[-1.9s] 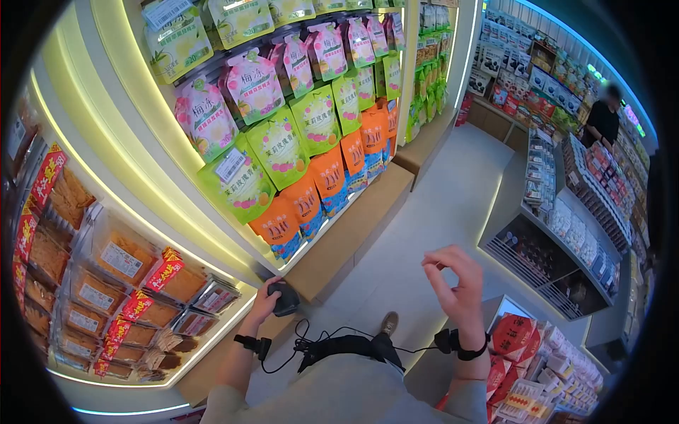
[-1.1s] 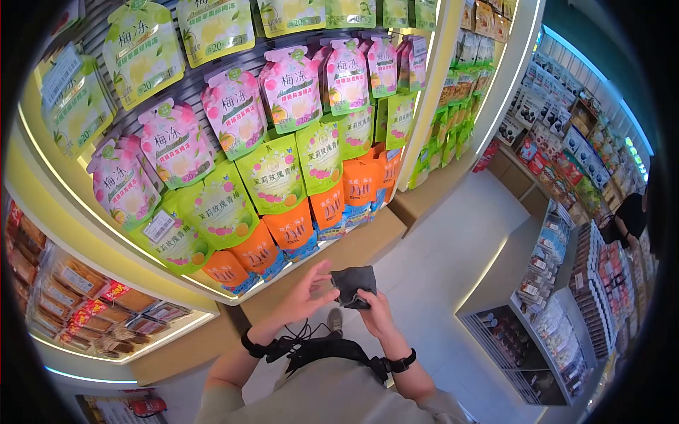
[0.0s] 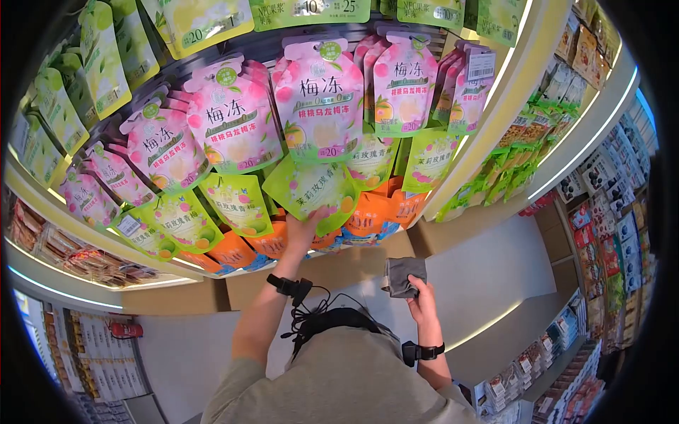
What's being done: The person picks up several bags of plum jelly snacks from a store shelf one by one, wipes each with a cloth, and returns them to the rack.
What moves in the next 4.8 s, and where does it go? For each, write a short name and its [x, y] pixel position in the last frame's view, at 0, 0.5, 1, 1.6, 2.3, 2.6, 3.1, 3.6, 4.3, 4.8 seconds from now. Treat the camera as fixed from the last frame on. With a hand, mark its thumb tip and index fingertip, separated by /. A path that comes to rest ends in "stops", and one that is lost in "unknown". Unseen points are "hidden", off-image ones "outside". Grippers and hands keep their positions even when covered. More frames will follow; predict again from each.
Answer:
dark gray cloth: [405, 277] [413, 257] [391, 255] [362, 256] [401, 222] [408, 272] [395, 272] [402, 280] [393, 281] [396, 278]
green plum snack bag: [315, 191] [322, 214] [355, 255] [363, 265] [394, 292] [350, 274] [339, 267] [317, 214] [312, 214] [309, 209]
left hand: [326, 210]/[320, 203] [323, 236]/[319, 226] [355, 281]/[351, 268] [368, 301]/[363, 286] [375, 309]/[372, 295] [339, 288]/[337, 283] [331, 281]/[328, 276] [308, 227]/[307, 225] [304, 228]/[302, 224] [303, 221]/[300, 217]
right hand: [413, 279]/[410, 275] [421, 262]/[416, 250] [400, 275]/[397, 248] [379, 281]/[363, 252] [410, 255]/[404, 247] [399, 282]/[385, 271] [392, 280]/[376, 275] [411, 278]/[399, 275] [400, 279]/[391, 277] [403, 275]/[393, 274]

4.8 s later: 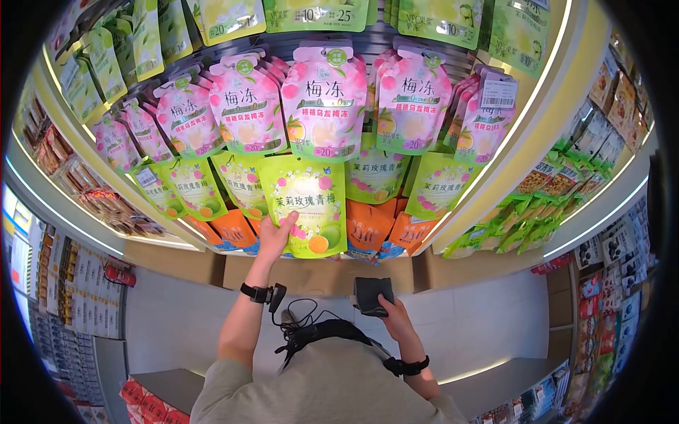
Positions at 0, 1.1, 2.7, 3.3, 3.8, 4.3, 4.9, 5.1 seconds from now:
dark gray cloth: [373, 296] [356, 292] [283, 299] [208, 238] [181, 247] [196, 274] [221, 247] [231, 263]
green plum snack bag: [304, 205] [298, 183] stops
green plum snack bag: [241, 183] [241, 183] [226, 197] [211, 239] [207, 261] [195, 266] [186, 283] [186, 285]
left hand: [295, 214]/[295, 211] [238, 195]/[219, 187] [224, 225]/[225, 221] [213, 274]/[214, 264] [210, 296]/[208, 281] [205, 302]/[205, 285] [196, 309]/[195, 300] [193, 304]/[192, 296]
right hand: [381, 295]/[373, 292] [363, 290]/[355, 286] [284, 300]/[287, 294] [211, 269]/[200, 238] [190, 279]/[174, 247] [210, 300]/[191, 273] [221, 271]/[220, 244] [215, 287]/[217, 267]

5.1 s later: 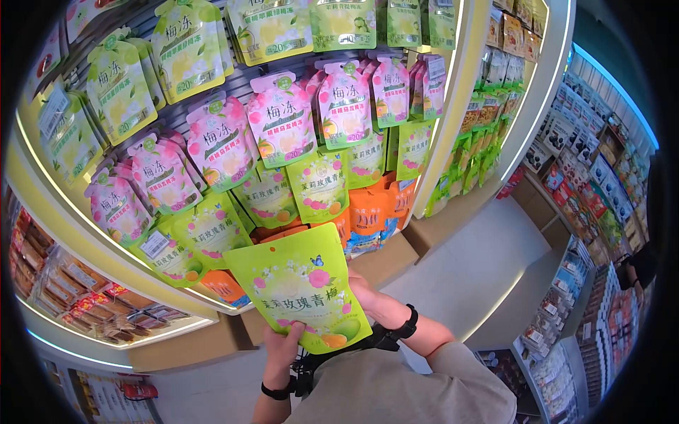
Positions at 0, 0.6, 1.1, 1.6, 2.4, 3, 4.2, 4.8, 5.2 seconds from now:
dark gray cloth: [339, 238] [351, 278] [365, 297] [361, 293] [353, 289] [346, 288] [244, 277] [251, 407] [233, 353]
green plum snack bag: [300, 291] [289, 272] [274, 225] [270, 212] [263, 214] stops
green plum snack bag: [211, 231] [211, 231] [211, 231] [211, 231] [211, 231] [215, 233] [231, 290] [245, 413] outside
left hand: [298, 324]/[292, 318] [291, 304]/[285, 296] [277, 251]/[271, 246] [272, 235]/[268, 232] [216, 248]/[191, 249] [235, 250]/[228, 247] [257, 323]/[246, 312] [285, 393]/[264, 401] [307, 406]/[286, 414]
right hand: [325, 280]/[311, 266] [344, 292]/[331, 281] [373, 297]/[367, 292] [369, 293]/[363, 289] [359, 287]/[353, 284] [352, 289]/[347, 285] [267, 292]/[241, 276] [269, 397]/[244, 405] [247, 356]/[228, 355]

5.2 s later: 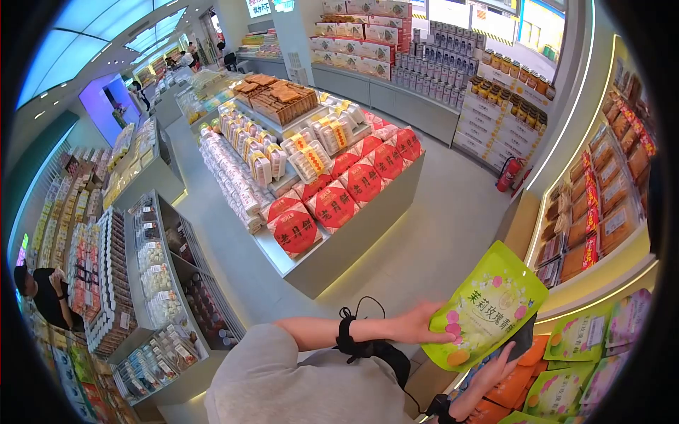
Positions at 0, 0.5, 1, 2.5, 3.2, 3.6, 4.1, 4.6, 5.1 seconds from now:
dark gray cloth: [520, 338] hidden hidden [390, 397] [470, 418] outside [453, 418] [461, 414] [466, 414]
green plum snack bag: [484, 308] [494, 341] [519, 352] [250, 355] [534, 405] [581, 380] [590, 370] [585, 373] hidden
left hand: [452, 339]/[461, 315] [463, 351]/[472, 323] [488, 356]/[497, 334] [303, 354]/[324, 333] [482, 380]/[489, 371] [531, 371]/[536, 367] [542, 368]/[545, 368] [543, 370]/[543, 370] [552, 381]/[568, 378]
right hand: [510, 346]/[520, 331] [510, 354]/[505, 333] [501, 383]/[497, 360] [387, 400]/[392, 380] outside/[472, 422] outside [450, 417]/[450, 423] [458, 414]/[460, 420] [462, 414]/[464, 421]

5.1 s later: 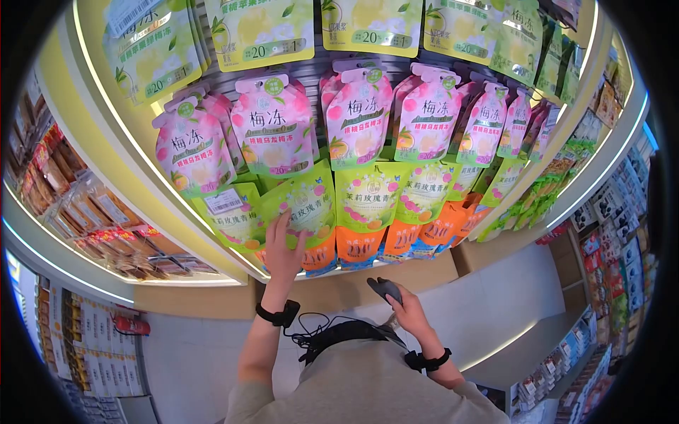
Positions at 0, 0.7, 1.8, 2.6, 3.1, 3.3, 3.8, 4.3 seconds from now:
dark gray cloth: [385, 290] [400, 289] [404, 287] [386, 230] [351, 275] [417, 241] [403, 261] [387, 285]
pink plum jelly bag: [358, 114] [358, 114] [368, 133] [383, 211] [344, 221] [334, 235] [355, 261] [350, 191]
left hand: [301, 232]/[290, 213] [354, 176]/[327, 146] [368, 170]/[362, 165] [379, 265]/[370, 240] [340, 264]/[319, 238] [333, 265]/[315, 243] [344, 273]/[337, 263] [342, 214]/[331, 204]
right hand: [389, 297]/[391, 283] [401, 296]/[402, 283] [407, 293]/[410, 281] [385, 268]/[386, 229] [365, 296]/[349, 271] [403, 266]/[407, 241] [390, 266]/[377, 247] [404, 285]/[391, 275]

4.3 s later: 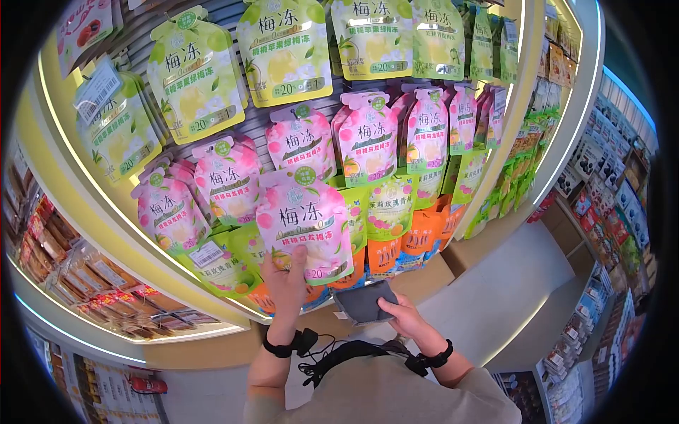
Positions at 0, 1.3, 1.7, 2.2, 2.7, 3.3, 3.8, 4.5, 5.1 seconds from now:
dark gray cloth: [365, 302] [401, 302] [393, 301] [434, 287] [444, 263] [444, 262] [448, 251] [444, 254] [462, 221]
pink plum jelly bag: [303, 226] [303, 156] stops
pink plum jelly bag: [368, 139] [368, 139] [368, 139] [370, 132] [368, 132] [361, 145] [366, 151] [397, 238] [424, 258]
left hand: [300, 248]/[291, 240] [321, 232]/[311, 224] [371, 194]/[361, 161] [383, 133]/[347, 97] [385, 139]/[352, 113] [387, 157]/[372, 150] [396, 170]/[381, 160] [432, 260]/[412, 246] [441, 261]/[428, 254]
right hand: [381, 299]/[368, 292] [410, 301]/[402, 295] [404, 300]/[395, 294] [442, 285]/[434, 280] [452, 260]/[443, 258] [450, 258]/[441, 256] [455, 248]/[445, 246] [454, 266]/[444, 250] [467, 230]/[457, 218]

